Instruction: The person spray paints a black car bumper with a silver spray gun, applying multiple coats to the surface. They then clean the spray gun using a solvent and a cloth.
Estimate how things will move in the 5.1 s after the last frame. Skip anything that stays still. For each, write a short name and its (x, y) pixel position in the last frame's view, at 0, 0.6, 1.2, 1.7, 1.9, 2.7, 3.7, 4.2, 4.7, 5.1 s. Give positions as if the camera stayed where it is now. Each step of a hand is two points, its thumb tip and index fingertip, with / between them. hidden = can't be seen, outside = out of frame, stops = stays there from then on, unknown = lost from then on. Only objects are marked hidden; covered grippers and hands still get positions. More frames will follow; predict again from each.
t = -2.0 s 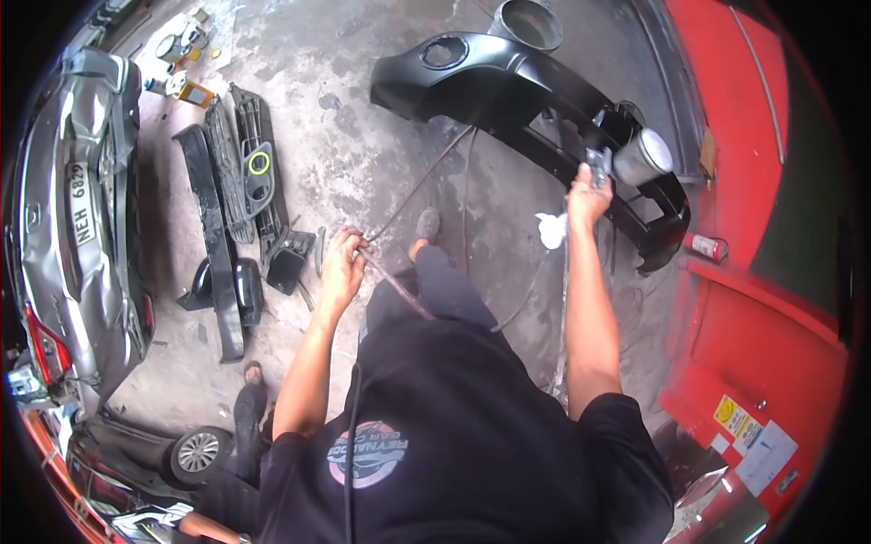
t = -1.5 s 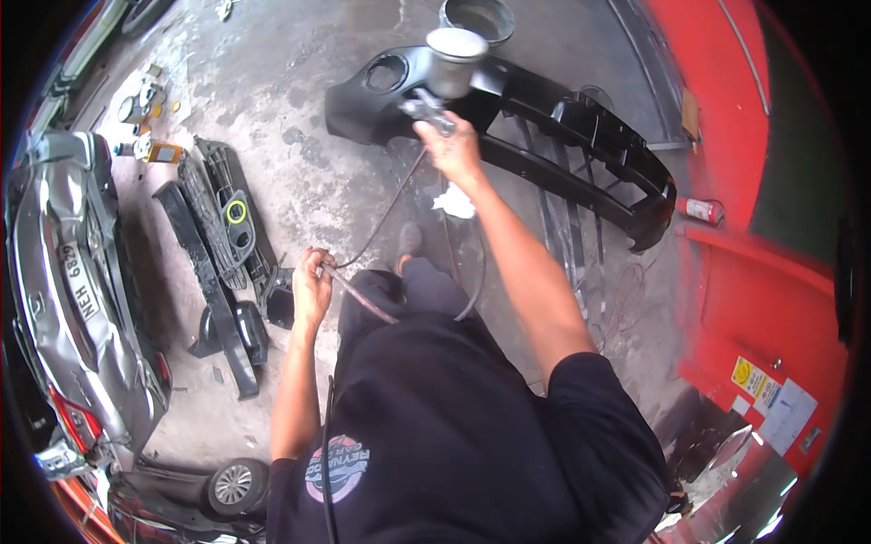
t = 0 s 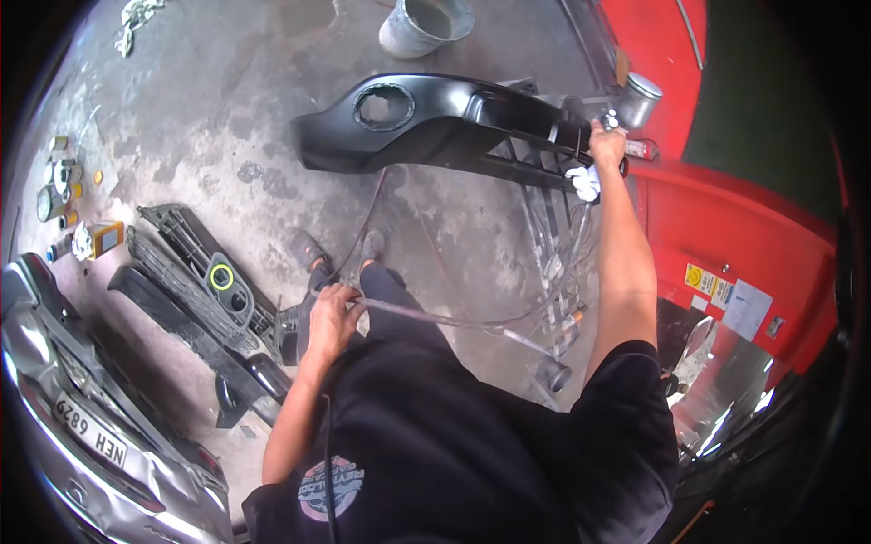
silver spray gun: (611, 120) (320, 106) (381, 111) (269, 158) (323, 160) (310, 197) (495, 208) (458, 206) (575, 233) (441, 216)
round paint cup lid: (645, 86) (308, 51) (401, 57) (252, 111) (321, 101) (295, 150) (529, 180) (488, 161) (608, 227) (462, 164)
air hose: (442, 320) (370, 344) (373, 366) (352, 346) (371, 366) (387, 351) (436, 373) (434, 373) (459, 360) (412, 362)
left hand: (357, 308)/(352, 297) (298, 335)/(291, 329) (296, 341)/(289, 336) (305, 355)/(296, 349) (309, 350)/(298, 342) (335, 361)/(330, 352) (382, 367)/(377, 355) (374, 363)/(371, 352) (391, 360)/(391, 350) (362, 360)/(357, 349)
right hand: (579, 116)/(588, 128) (310, 123)/(319, 116) (361, 132)/(373, 130) (266, 173)/(276, 165) (318, 174)/(326, 165) (309, 208)/(315, 198) (482, 213)/(490, 210) (458, 220)/(457, 214) (562, 229)/(566, 233) (438, 234)/(438, 220)

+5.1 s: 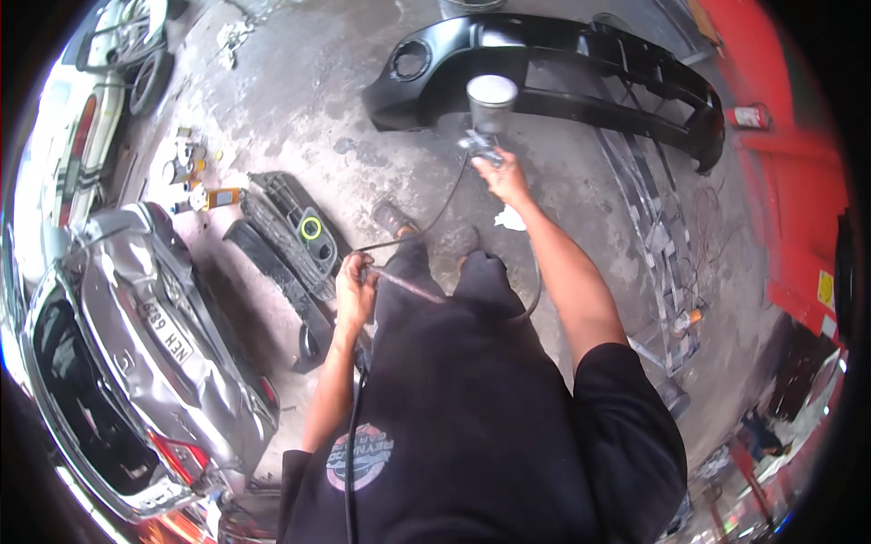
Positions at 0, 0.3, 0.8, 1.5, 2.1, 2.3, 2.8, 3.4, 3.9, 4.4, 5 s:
silver spray gun: (482, 146) (380, 145) outside hidden hidden hidden outside outside hidden hidden hidden
round paint cup lid: (491, 90) (354, 93) outside hidden hidden hidden hidden hidden hidden hidden hidden
air hose: (435, 298) (398, 280) (272, 216) (263, 26) outside outside outside outside outside hidden hidden
left hand: (375, 277)/(370, 262) (335, 267)/(328, 253) (223, 172)/(222, 158) (219, 82)/(214, 68) (195, 17)/(200, 15) outside unknown
right hand: (475, 161)/(485, 154) (378, 165)/(386, 144) (291, 11)/(305, 15) outside unknown

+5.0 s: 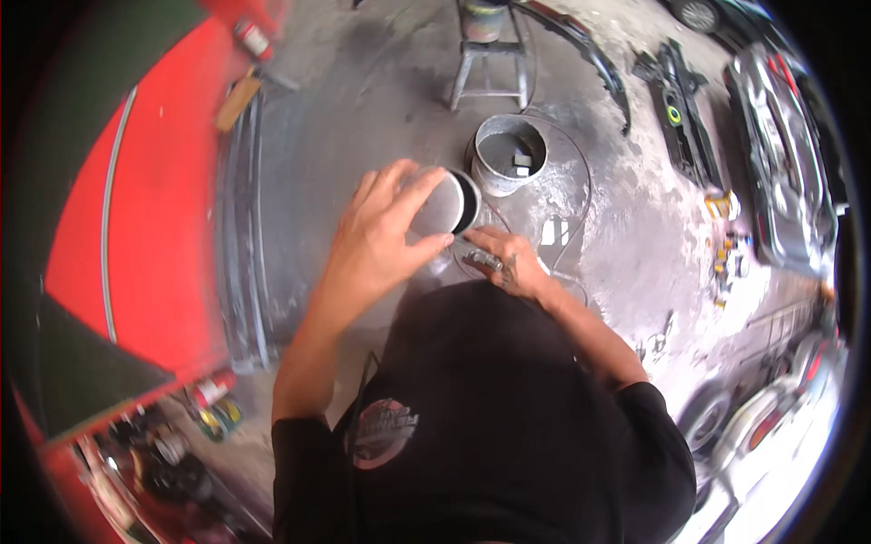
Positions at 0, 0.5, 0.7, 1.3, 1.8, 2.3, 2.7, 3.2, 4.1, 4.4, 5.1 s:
silver spray gun: (476, 256) (467, 202) (476, 161) (490, 105) (580, 108) (600, 135) (596, 119) (626, 156) (624, 163) (619, 152) (539, 61)
round paint cup lid: (435, 203) (455, 119) (474, 96) (502, 48) (629, 109) (640, 147) (635, 128) hidden hidden hidden (568, 48)
air hose: (574, 283) (550, 258) (557, 224) (567, 135) (528, 148) (538, 158) (557, 158) (568, 184) (573, 187) (556, 194) (551, 140)
left hand: (440, 239)/(436, 173) (451, 152)/(466, 100) (471, 110)/(488, 65) (503, 49)/(519, 21) outside outside (595, 70)/(573, 77) (457, 223)/(468, 224) (477, 231)/(482, 230) (477, 232)/(481, 230) (433, 209)/(445, 212)
right hand: (472, 263)/(461, 231) (463, 209)/(462, 173) (469, 168)/(469, 135) (480, 110)/(485, 90) (548, 86)/(555, 93) (593, 125)/(588, 132) (592, 116)/(595, 118) (619, 144)/(619, 153) (620, 151)/(613, 159) (616, 143)/(608, 148) (533, 63)/(542, 65)

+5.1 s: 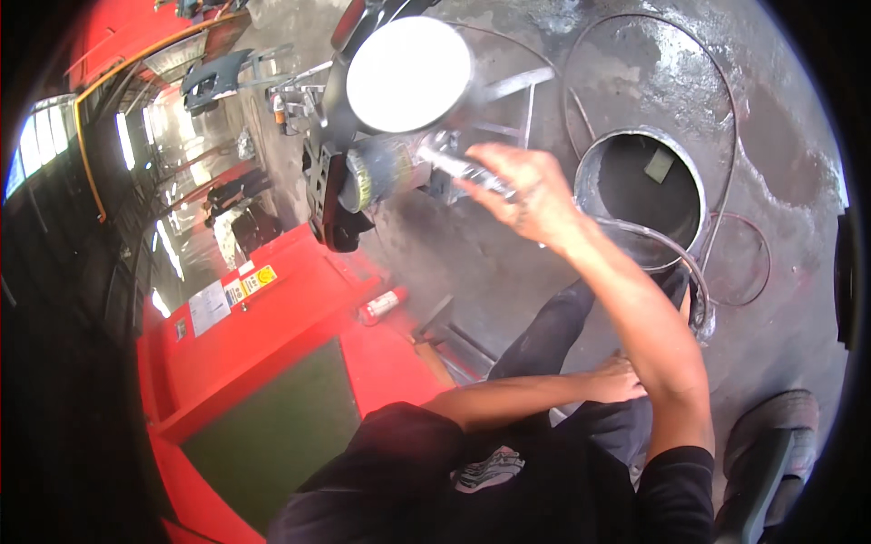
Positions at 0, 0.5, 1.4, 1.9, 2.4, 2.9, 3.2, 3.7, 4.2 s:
silver spray gun: (460, 166) (467, 141) (393, 237) (345, 290) (343, 297) (337, 293) (355, 283) (348, 294) (369, 246)
round paint cup lid: (410, 73) (484, 16) (326, 182) (305, 265) (308, 272) (294, 287) (327, 266) (318, 289) (351, 241)
air hose: (674, 248) (586, 300) (463, 358) (394, 365) (383, 366) (399, 364) (388, 336) (389, 345) (410, 289)
left hand: (640, 392)/(657, 364) (524, 368)/(534, 327) (516, 397)/(516, 375) (467, 384)/(467, 369) (462, 385)/(465, 370) (454, 374)/(455, 357) (455, 369)/(455, 355) (448, 358)/(452, 352) (446, 359)/(450, 355)
right hand: (465, 187)/(471, 157) (438, 169)/(468, 145) (389, 254)/(409, 244) (347, 296)/(353, 293) (346, 303)/(349, 300) (344, 298)/(347, 291) (358, 287)/(360, 285) (353, 297)/(355, 292) (377, 253)/(378, 248)

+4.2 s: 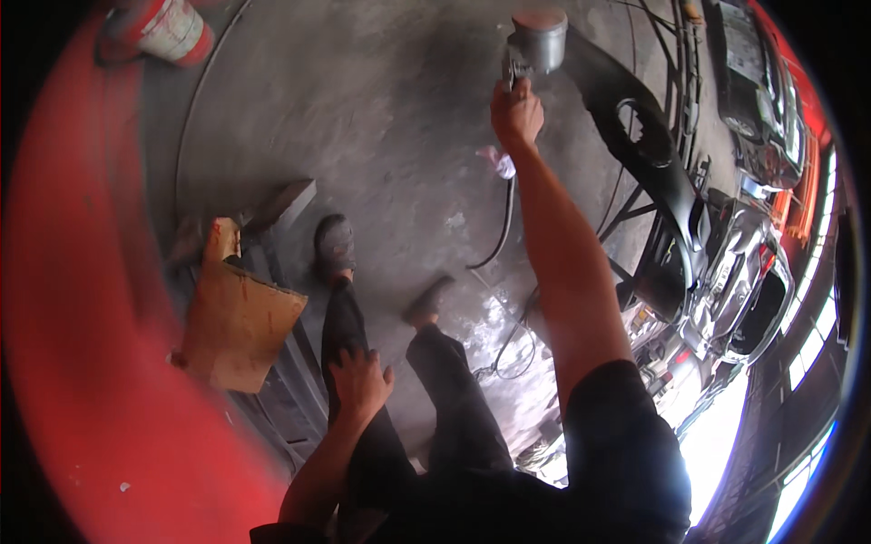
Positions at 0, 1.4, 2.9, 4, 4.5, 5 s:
silver spray gun: (516, 65) (603, 224) (670, 308) (705, 292) (703, 332) (686, 358)
round paint cup lid: (539, 19) (673, 218) (717, 263) (744, 260) (732, 315) (707, 356)
air hose: (501, 242) (481, 337) (628, 404) (627, 421) (639, 422) (621, 408)
left hand: (388, 370)/(372, 357) (387, 358)/(373, 354) (400, 394)/(386, 373) (499, 336)/(486, 320) (488, 315)/(474, 303) (497, 355)/(486, 348)
right hand: (496, 80)/(512, 92) (576, 213)/(590, 210) (665, 321)/(662, 310) (702, 302)/(698, 296) (702, 336)/(698, 328) (686, 353)/(679, 355)

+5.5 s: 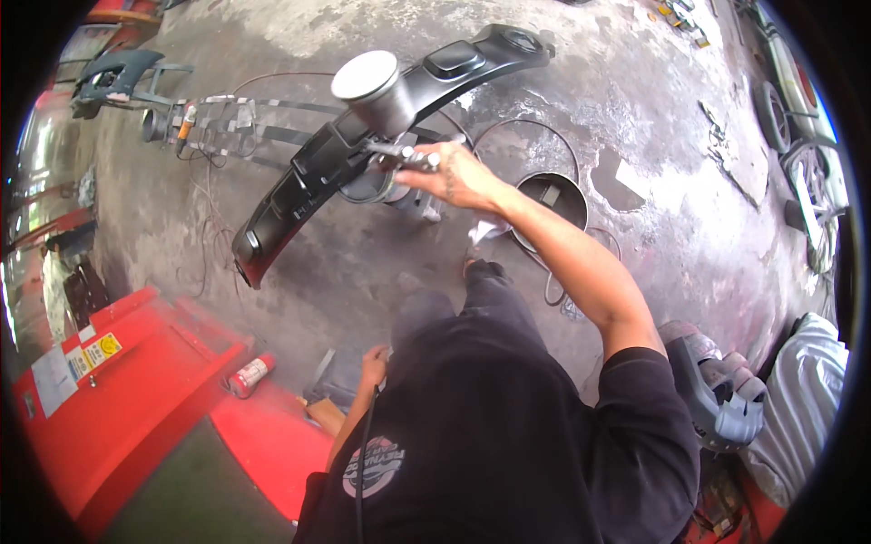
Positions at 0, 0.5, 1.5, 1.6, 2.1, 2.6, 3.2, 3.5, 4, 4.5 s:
silver spray gun: (401, 156) (574, 44) (549, 116) (587, 101) (464, 177) (346, 278) (330, 284) (338, 322) (449, 350) (526, 390)
round paint cup lid: (365, 75) outside (566, 57) (613, 53) (475, 103) (304, 224) (293, 227) (295, 297) (408, 338) (529, 409)
air hose: (553, 292) (615, 233) (580, 294) (587, 276) (522, 307) (481, 334) (440, 352) (450, 345) (545, 400) (578, 421)
left hand: (385, 351)/(387, 348) (395, 374)/(396, 375) (380, 351)/(381, 347) (379, 358)/(380, 354) (381, 339)/(382, 333) (362, 330)/(364, 323) (315, 326)/(315, 317) (270, 327)/(262, 310) (413, 374)/(408, 333) (519, 428)/(541, 388)
right hand: (404, 178)/(407, 161) (560, 49)/(572, 54) (531, 126)/(531, 119) (567, 104)/(579, 105) (452, 193)/(462, 185) (347, 292)/(355, 276) (333, 296)/(333, 283) (347, 337)/(341, 317) (467, 367)/(460, 344) (525, 400)/(532, 381)

